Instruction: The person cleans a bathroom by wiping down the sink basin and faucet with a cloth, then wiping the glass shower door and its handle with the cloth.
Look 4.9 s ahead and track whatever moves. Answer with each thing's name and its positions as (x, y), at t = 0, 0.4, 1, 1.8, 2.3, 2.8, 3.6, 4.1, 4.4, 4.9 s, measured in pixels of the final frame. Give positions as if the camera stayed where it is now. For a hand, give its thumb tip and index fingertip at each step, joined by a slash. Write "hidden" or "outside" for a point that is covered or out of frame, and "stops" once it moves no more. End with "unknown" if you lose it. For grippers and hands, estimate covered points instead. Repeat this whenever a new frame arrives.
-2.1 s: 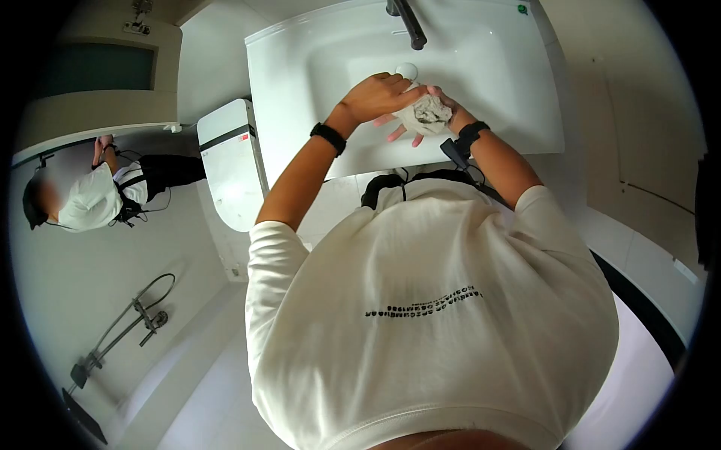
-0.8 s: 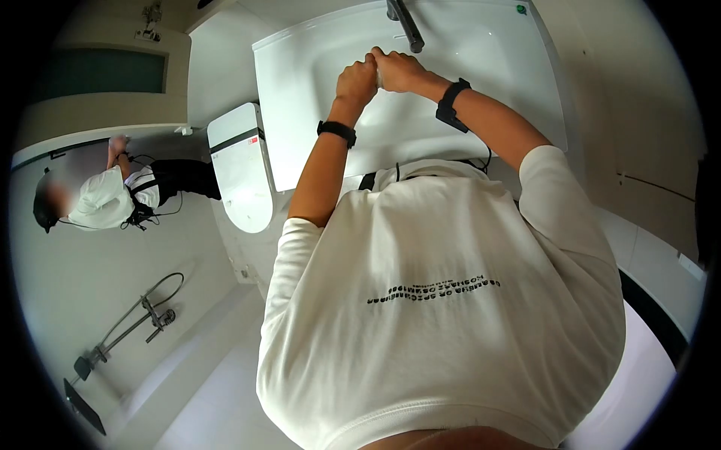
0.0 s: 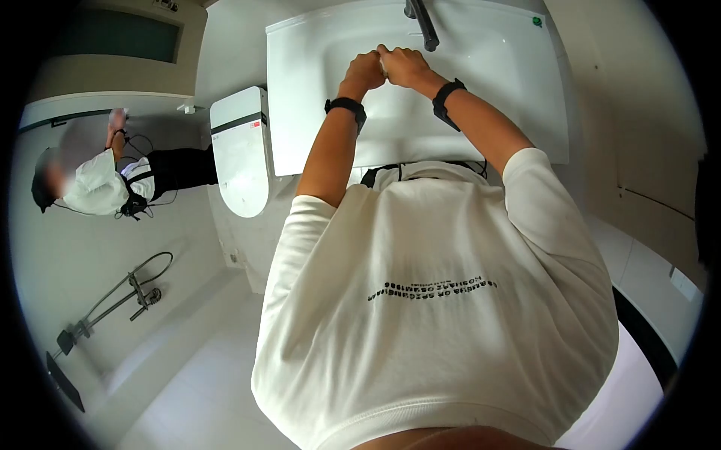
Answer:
off-white cleaning cloth: (383, 67) (377, 77) (371, 79) (326, 81) (352, 86) (350, 67) (294, 68) (327, 92) (334, 83) (367, 92)
left hand: (383, 75)/(376, 63) (379, 95)/(372, 87) (343, 97)/(386, 83) (307, 90)/(307, 71) (326, 93)/(338, 84) (311, 92)/(348, 47) (283, 70)/(321, 41) (299, 92)/(322, 60) (308, 84)/(319, 61) (344, 96)/(353, 84)
right hand: (394, 71)/(385, 54) (383, 79)/(378, 62) (372, 97)/(370, 101) (321, 115)/(333, 104) (361, 101)/(361, 76) (353, 101)/(356, 98) (319, 115)/(300, 119) (318, 133)/(317, 120) (318, 112)/(325, 83) (368, 104)/(377, 83)

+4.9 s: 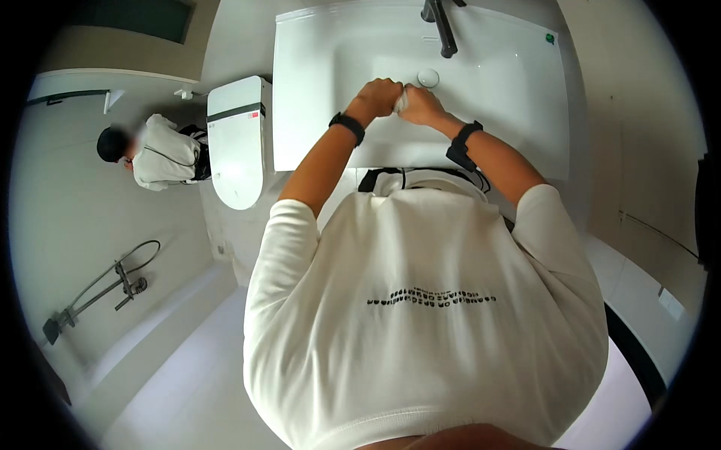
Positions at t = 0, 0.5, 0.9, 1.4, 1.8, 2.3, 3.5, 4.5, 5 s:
off-white cleaning cloth: (401, 102) (403, 108) (405, 110) (431, 114) (425, 106) (405, 91) (411, 108) (412, 122) (407, 115)
left hand: (386, 103)/(392, 96) (389, 112)/(391, 109) (392, 112)/(395, 107) (423, 95)/(431, 90) (405, 88)/(418, 80) (393, 91)/(397, 83) (397, 107)/(415, 96) (400, 122)/(406, 112) (398, 115)/(402, 111)
right hand: (402, 110)/(407, 97) (405, 120)/(408, 108) (402, 124)/(404, 114) (443, 83)/(399, 104) (413, 110)/(399, 103) (398, 103)/(400, 65) (404, 119)/(401, 110) (408, 134)/(408, 122) (408, 119)/(411, 109)

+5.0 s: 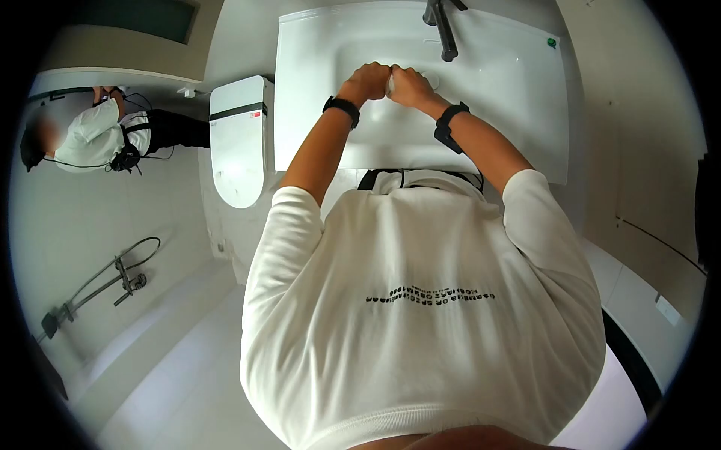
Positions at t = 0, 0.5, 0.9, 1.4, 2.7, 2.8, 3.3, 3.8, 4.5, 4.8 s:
off-white cleaning cloth: (391, 84) (389, 79) (398, 86) (505, 117) (380, 65) (370, 73) (394, 133) (483, 86) (416, 119) (392, 89)
left hand: (378, 86)/(384, 80) (376, 83)/(381, 77) (379, 98)/(386, 68) (279, 116)/(268, 115) (274, 116)/(278, 127) (274, 114)/(278, 125) (273, 116)/(277, 127) (272, 116)/(276, 126) (273, 111)/(276, 125) (271, 109)/(274, 123)
right hand: (392, 90)/(395, 77) (392, 88)/(394, 73) (403, 104)/(409, 79) (507, 134)/(511, 113) (372, 81)/(382, 64) (363, 87)/(375, 72) (384, 140)/(398, 125) (483, 94)/(485, 85) (418, 131)/(410, 111) (381, 87)/(395, 75)

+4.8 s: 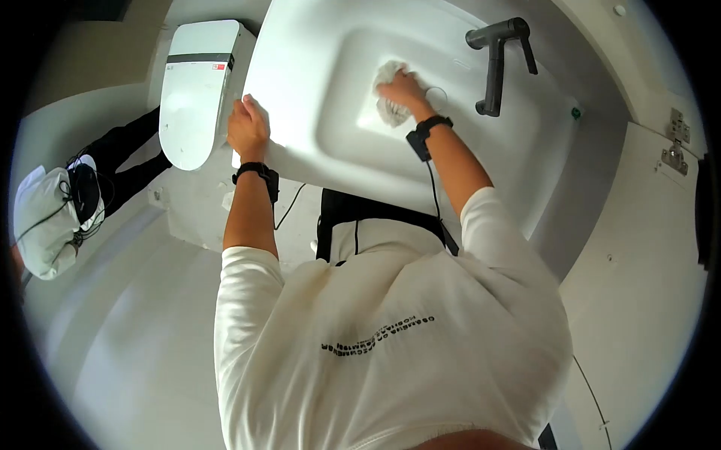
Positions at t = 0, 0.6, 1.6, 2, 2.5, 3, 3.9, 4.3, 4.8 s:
off-white cleaning cloth: (392, 93) (403, 97) (345, 120) (291, 86) (261, 84) (274, 86) (481, 211) (441, 192) (388, 159)
left hand: (249, 98)/(248, 110) (251, 91)/(251, 105) (248, 106)/(243, 89) (332, 72)/(333, 64) (293, 87)/(298, 72) (276, 129)/(295, 90) (471, 229)/(496, 221) (437, 214)/(460, 196) (399, 191)/(414, 163)
right hand: (383, 91)/(399, 75) (392, 88)/(415, 82) (349, 137)/(352, 117) (298, 102)/(300, 75) (263, 99)/(269, 75) (270, 112)/(274, 90) (481, 211)/(487, 207) (439, 198)/(443, 192) (392, 167)/(396, 164)

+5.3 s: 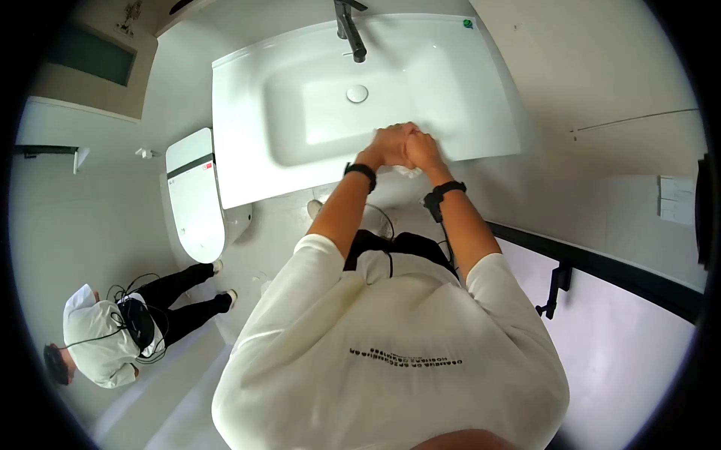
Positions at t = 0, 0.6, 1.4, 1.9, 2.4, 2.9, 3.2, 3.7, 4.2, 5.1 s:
off-white cleaning cloth: (406, 155) (294, 132) (259, 140) (261, 139) (284, 131) (328, 117) (385, 91) (360, 69) (340, 106) (170, 167)
left hand: (413, 166)/(419, 132) (303, 144)/(298, 111) (257, 159)/(249, 140) (182, 163)/(174, 159) (182, 177)/(178, 176) (187, 158)/(190, 160) (200, 173)/(206, 175) (186, 175)/(197, 184) (195, 171)/(211, 177) (177, 205)/(158, 182)
right hand: (406, 148)/(407, 150) (299, 129)/(302, 127) (255, 148)/(264, 131) (255, 145)/(270, 128) (282, 133)/(284, 128) (320, 117)/(331, 109) (374, 97)/(384, 94) (362, 77)/(358, 63) (328, 114)/(347, 103) (184, 185)/(183, 172)

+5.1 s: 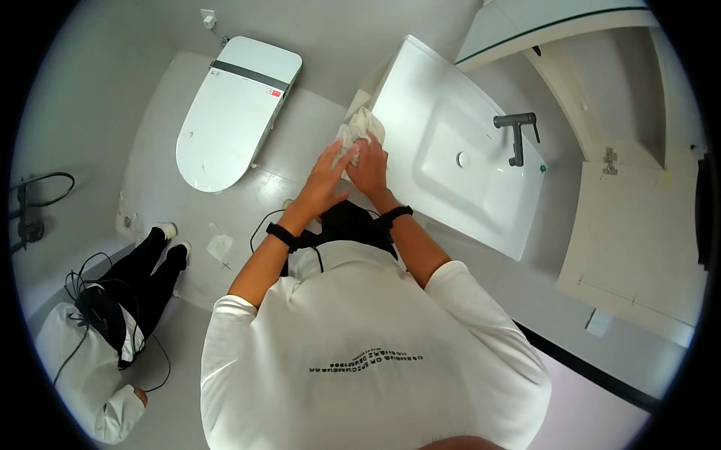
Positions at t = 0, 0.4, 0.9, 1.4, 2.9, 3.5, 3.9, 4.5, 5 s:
off-white cleaning cloth: (359, 132) (360, 121) (393, 111) (407, 116) (388, 39) (367, 126) (365, 143) (385, 152) (372, 129)
left hand: (348, 191)/(354, 148) (379, 179)/(373, 121) (384, 158)/(405, 111) (381, 136)/(409, 114) (404, 48)/(382, 42) (369, 138)/(363, 138) (373, 131)/(371, 143) (386, 143)/(377, 162) (364, 131)/(366, 117)
right hand: (346, 160)/(355, 144) (350, 154)/(360, 127) (378, 137)/(397, 109) (409, 141)/(419, 128) (414, 170)/(423, 163) (363, 150)/(370, 126) (365, 169)/(382, 146) (399, 154)/(399, 154) (385, 120)/(391, 113)

